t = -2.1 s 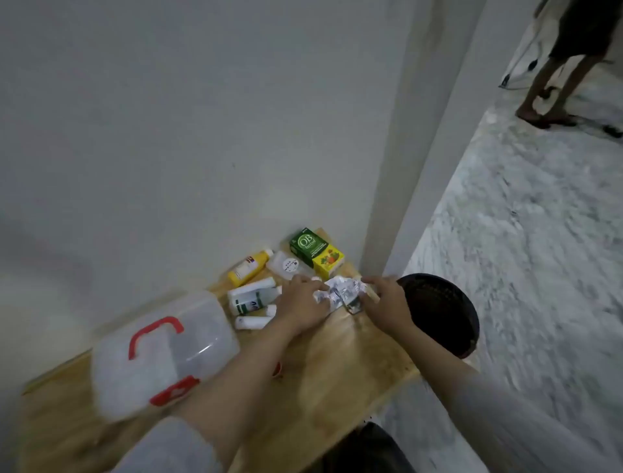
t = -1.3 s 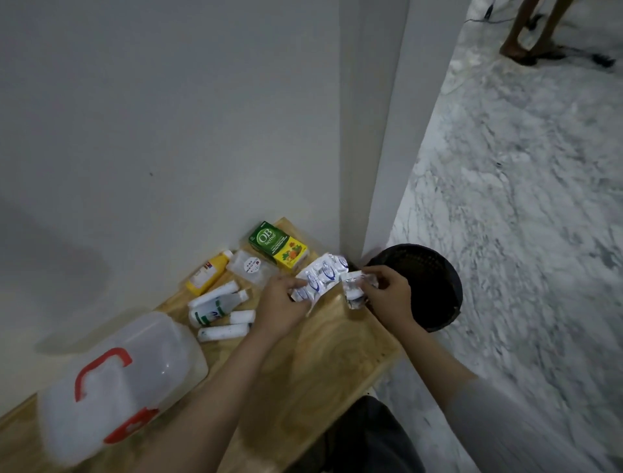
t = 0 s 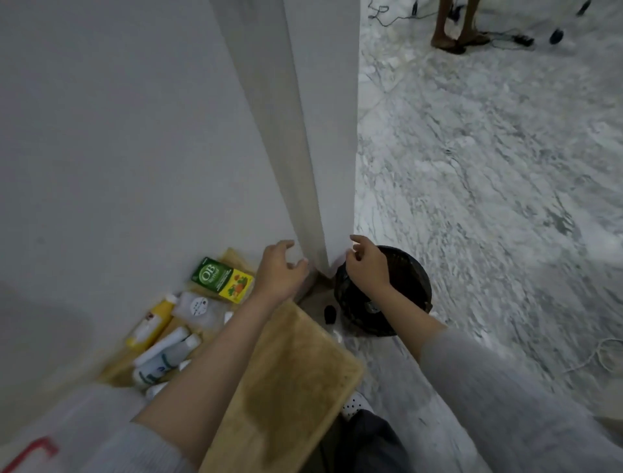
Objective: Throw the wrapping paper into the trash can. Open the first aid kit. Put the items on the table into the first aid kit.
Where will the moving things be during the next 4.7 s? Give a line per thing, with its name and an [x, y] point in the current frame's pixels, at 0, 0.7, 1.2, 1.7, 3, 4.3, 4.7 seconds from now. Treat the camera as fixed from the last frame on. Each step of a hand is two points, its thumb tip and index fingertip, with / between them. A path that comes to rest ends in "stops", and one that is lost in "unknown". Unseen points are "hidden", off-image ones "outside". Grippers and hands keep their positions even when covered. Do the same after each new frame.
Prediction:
translucent first aid kit with red handle: [63, 434] [63, 434] [74, 471] [80, 460] outside [75, 469] [75, 469]
green and yellow medicine box: [223, 280] [223, 280] [223, 280] [223, 280] [223, 280] [214, 294] [195, 295]
left hand: [306, 257]/[292, 240] outside outside outside outside outside outside
right hand: [349, 249]/[352, 238] [40, 427]/[25, 415] outside outside outside [228, 307]/[228, 283] [216, 306]/[215, 281]

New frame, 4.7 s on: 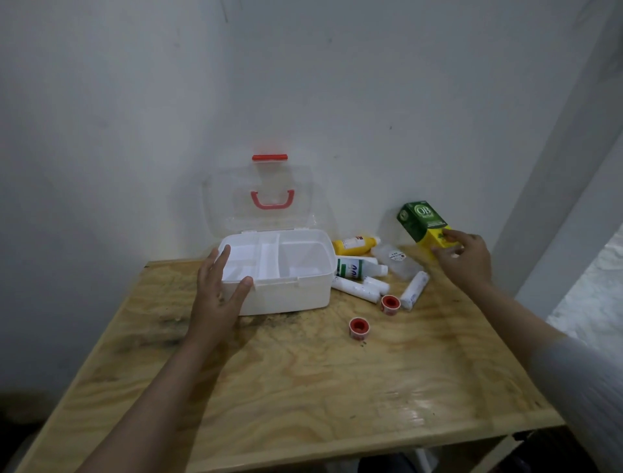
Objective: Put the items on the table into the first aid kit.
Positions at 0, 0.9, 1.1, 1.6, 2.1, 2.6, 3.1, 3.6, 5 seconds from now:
green and yellow medicine box: [428, 227] [287, 260] [285, 267] stops
clear bottle with round label: [396, 259] [396, 259] [396, 259] [396, 259] [393, 256] [377, 210] [294, 255] [289, 259] [285, 258]
long white gauze roll: [415, 290] [415, 290] [415, 290] [415, 290] [415, 290] [415, 290] [415, 290] [415, 290] [371, 253]
right hand: [434, 248]/[444, 232] [293, 270]/[288, 257] [292, 273]/[284, 264] [378, 232]/[376, 224] [396, 276]/[406, 262] [399, 216]/[395, 205] [308, 259]/[302, 247] [287, 263]/[290, 250] [381, 268]/[369, 264]

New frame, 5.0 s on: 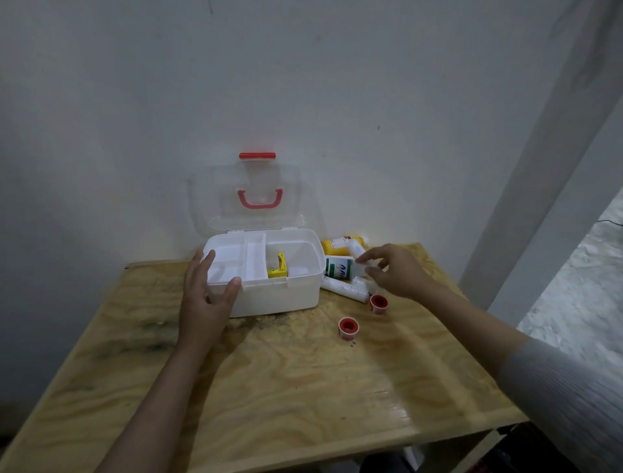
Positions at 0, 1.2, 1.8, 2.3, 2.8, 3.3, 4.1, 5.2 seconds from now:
white bottle with green label: [343, 269] [343, 269] [343, 269] [343, 269] [346, 269] [349, 210] [305, 259] [305, 259]
long white gauze roll: [359, 253] [365, 235] [291, 258] [288, 252] stops
long white gauze roll: [345, 289] [358, 248] [303, 256] [297, 248] [297, 248] [297, 248] [297, 248] hidden
short white gauze roll: [360, 283] [360, 283] [360, 283] [360, 283] [360, 283] [360, 283] [360, 283] [239, 258]
right hand: [369, 268]/[358, 264] [377, 247]/[369, 232] [301, 244]/[286, 246] [323, 220]/[320, 214] [362, 275]/[364, 264] [367, 201]/[369, 188] [338, 233]/[337, 227] [252, 259]/[247, 248]

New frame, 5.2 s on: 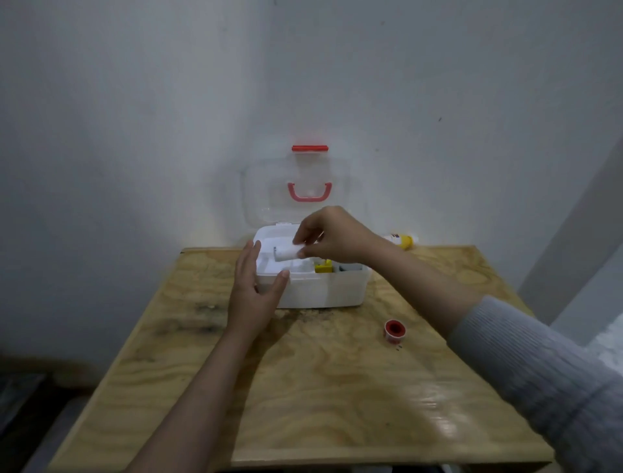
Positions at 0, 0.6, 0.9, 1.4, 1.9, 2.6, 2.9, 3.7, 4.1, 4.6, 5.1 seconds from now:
long white gauze roll: [394, 260] [394, 260] [394, 260] [394, 260] [394, 260] [394, 260] [394, 260] [394, 260] [394, 254] [325, 229] [301, 249]
short white gauze roll: [289, 252] [269, 265] stops
red and white tape roll: [394, 331] [394, 331] [394, 331] [394, 331] [395, 331] [321, 230] [271, 243] [266, 244] stops
red and white tape roll: [428, 308] [428, 308] [426, 304] [423, 298] [403, 314] hidden hidden [281, 237] stops
right hand: [300, 253]/[296, 242] [321, 256]/[315, 245] [419, 309]/[415, 303] [420, 319]/[415, 304] [393, 345]/[389, 332] [319, 237]/[326, 229] [268, 248]/[273, 242] [409, 248]/[407, 241] [408, 261]/[410, 253] [342, 230]/[343, 215] [295, 257]/[301, 250]

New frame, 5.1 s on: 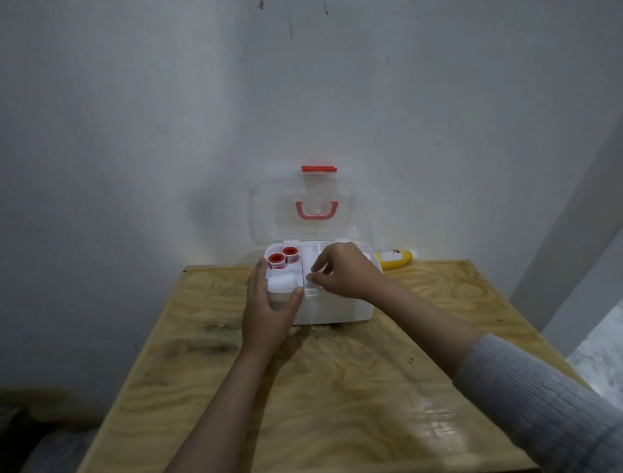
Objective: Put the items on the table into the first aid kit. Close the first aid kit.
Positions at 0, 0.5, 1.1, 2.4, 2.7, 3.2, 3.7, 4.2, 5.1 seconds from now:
translucent first aid kit with red handle: [319, 285] [319, 285] [319, 285] [319, 285] [321, 283] [320, 281] [324, 284] [321, 285] [317, 266]
yellow bottle with white cap: [393, 258] [392, 258] [406, 260] [341, 278] [341, 278] [341, 278] [341, 278] [341, 278] hidden
left hand: [302, 288]/[265, 256] [300, 289]/[267, 256] [298, 288]/[267, 255] [300, 287]/[265, 256] [300, 287]/[265, 256] [303, 287]/[242, 247] [301, 269]/[298, 254] [300, 273]/[300, 256] [301, 250]/[301, 242]
right hand: [308, 273]/[313, 267] [409, 265]/[403, 252] [416, 253]/[424, 250] [363, 219]/[365, 216] [354, 183]/[375, 169] [358, 259]/[367, 228] [347, 241]/[348, 236] [327, 295]/[331, 255] [326, 276]/[330, 244]

